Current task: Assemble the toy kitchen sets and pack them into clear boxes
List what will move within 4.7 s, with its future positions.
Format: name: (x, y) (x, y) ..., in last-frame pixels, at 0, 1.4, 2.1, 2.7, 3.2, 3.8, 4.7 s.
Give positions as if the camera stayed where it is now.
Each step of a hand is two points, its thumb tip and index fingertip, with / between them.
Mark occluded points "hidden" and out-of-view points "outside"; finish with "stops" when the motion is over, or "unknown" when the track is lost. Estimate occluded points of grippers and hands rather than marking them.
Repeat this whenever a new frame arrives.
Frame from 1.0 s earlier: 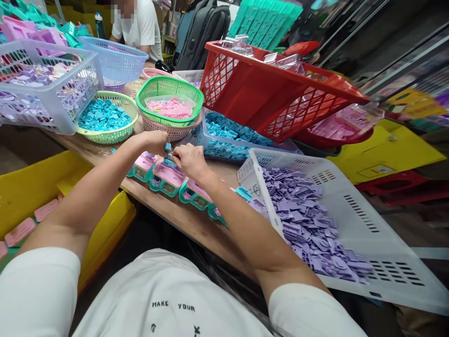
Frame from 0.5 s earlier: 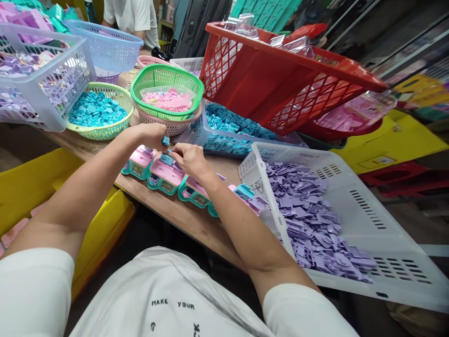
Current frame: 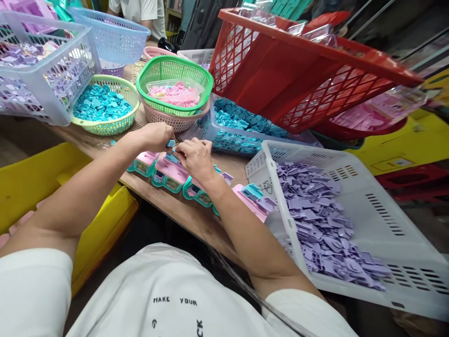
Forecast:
small blue plastic toy part: (170, 144) (134, 122) (138, 137) (139, 138) (135, 138) (132, 142) (132, 142)
right hand: (174, 149)/(174, 154) (131, 124)/(145, 126) unknown

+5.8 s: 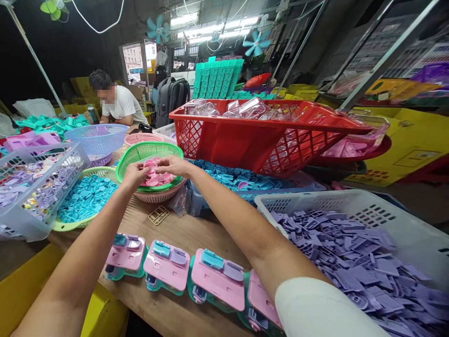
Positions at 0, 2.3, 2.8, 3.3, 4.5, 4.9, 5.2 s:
handful of small pink pegs: hidden hidden (163, 162) (183, 144) outside stops
left hand: (155, 168)/(152, 169) (147, 164)/(148, 166) (149, 163)/(148, 166) (153, 162)/(153, 165) outside/(296, 334) outside/(280, 317) outside
right hand: (152, 172)/(152, 170) (154, 171)/(155, 166) (158, 162)/(158, 161) (190, 142)/(177, 148) unknown

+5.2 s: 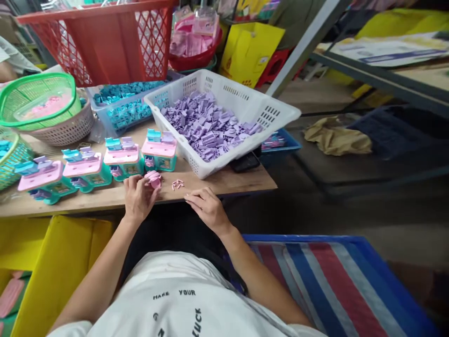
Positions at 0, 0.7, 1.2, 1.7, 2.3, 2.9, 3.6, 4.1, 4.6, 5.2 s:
round pink toy dish: hidden (159, 179) (154, 160) (155, 156) (152, 152) (152, 147) stops
left hand: (158, 187)/(150, 181) (158, 181)/(154, 186) (155, 169)/(157, 161) (157, 171)/(161, 170) (152, 178)/(156, 171) (170, 185)/(169, 183) (157, 176)/(156, 170) (170, 168)/(167, 174) (167, 173)/(164, 178) (170, 176)/(166, 179)
right hand: (188, 199)/(182, 197) (177, 185)/(174, 184) (151, 148)/(148, 152) (152, 153)/(149, 151) (154, 157)/(149, 155) (186, 194)/(182, 189) (183, 183)/(183, 183) (175, 181)/(175, 182) (175, 184)/(171, 184) (179, 183)/(175, 182)

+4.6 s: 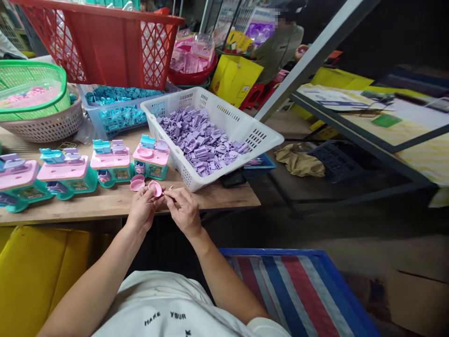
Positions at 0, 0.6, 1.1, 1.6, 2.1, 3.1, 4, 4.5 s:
round pink toy dish: (154, 189) (160, 191) (164, 194) (160, 195) (125, 183) (105, 166) stops
round pink toy dish: hidden hidden hidden hidden hidden hidden (132, 194) (142, 193)
left hand: (161, 182)/(156, 187) (164, 186)/(158, 189) (169, 190)/(166, 190) (162, 196)/(162, 192) (124, 183)/(128, 177) (93, 176)/(106, 163) (136, 193)/(134, 189) (141, 191)/(142, 190)
right hand: (168, 195)/(163, 195) (172, 194)/(167, 192) (173, 189)/(170, 191) (168, 191)/(167, 196) (128, 179)/(128, 179) (105, 165)/(109, 168) (160, 198)/(158, 195) (158, 199)/(160, 200)

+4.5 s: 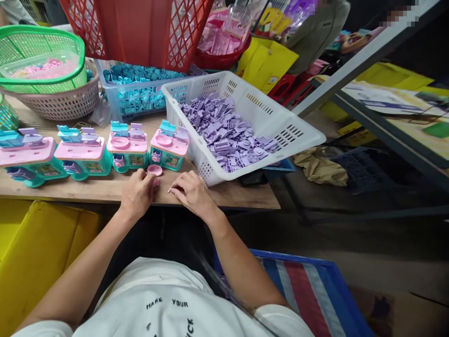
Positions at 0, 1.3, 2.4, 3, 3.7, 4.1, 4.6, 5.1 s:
round pink toy dish: (155, 182) (165, 187) (98, 182) (64, 158) (67, 151) stops
round pink toy dish: (155, 170) (155, 170) (155, 170) (155, 170) (155, 170) (153, 172) (167, 179) (162, 178)
left hand: (154, 179)/(155, 178) (167, 185)/(165, 182) (98, 176)/(101, 178) (57, 164)/(63, 151) (71, 171)/(71, 155) (154, 171)/(148, 170) (171, 173)/(160, 177) (168, 175)/(158, 181)
right hand: (171, 189)/(172, 190) (173, 182)/(175, 179) (105, 193)/(102, 187) (71, 159)/(78, 160) (105, 170)/(96, 162) (179, 185)/(178, 185) (176, 174)/(176, 176) (171, 179)/(166, 178)

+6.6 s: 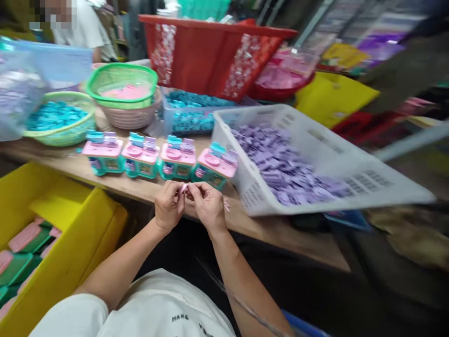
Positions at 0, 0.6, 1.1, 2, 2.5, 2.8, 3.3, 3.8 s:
round pink toy dish: (184, 188) (81, 152) (90, 157) (94, 154) stops
left hand: (179, 190)/(184, 188) (85, 155)/(96, 154) (94, 154)/(95, 156) (97, 152)/(97, 156) (99, 147)/(92, 155) (99, 143)/(99, 150) (97, 149)/(105, 154) unknown
right hand: (187, 184)/(183, 190) (94, 153)/(94, 155) (103, 157)/(95, 145) (100, 157)/(101, 155) (99, 154)/(105, 156) (99, 154)/(104, 156) (104, 151)/(107, 153) (105, 154)/(108, 157)

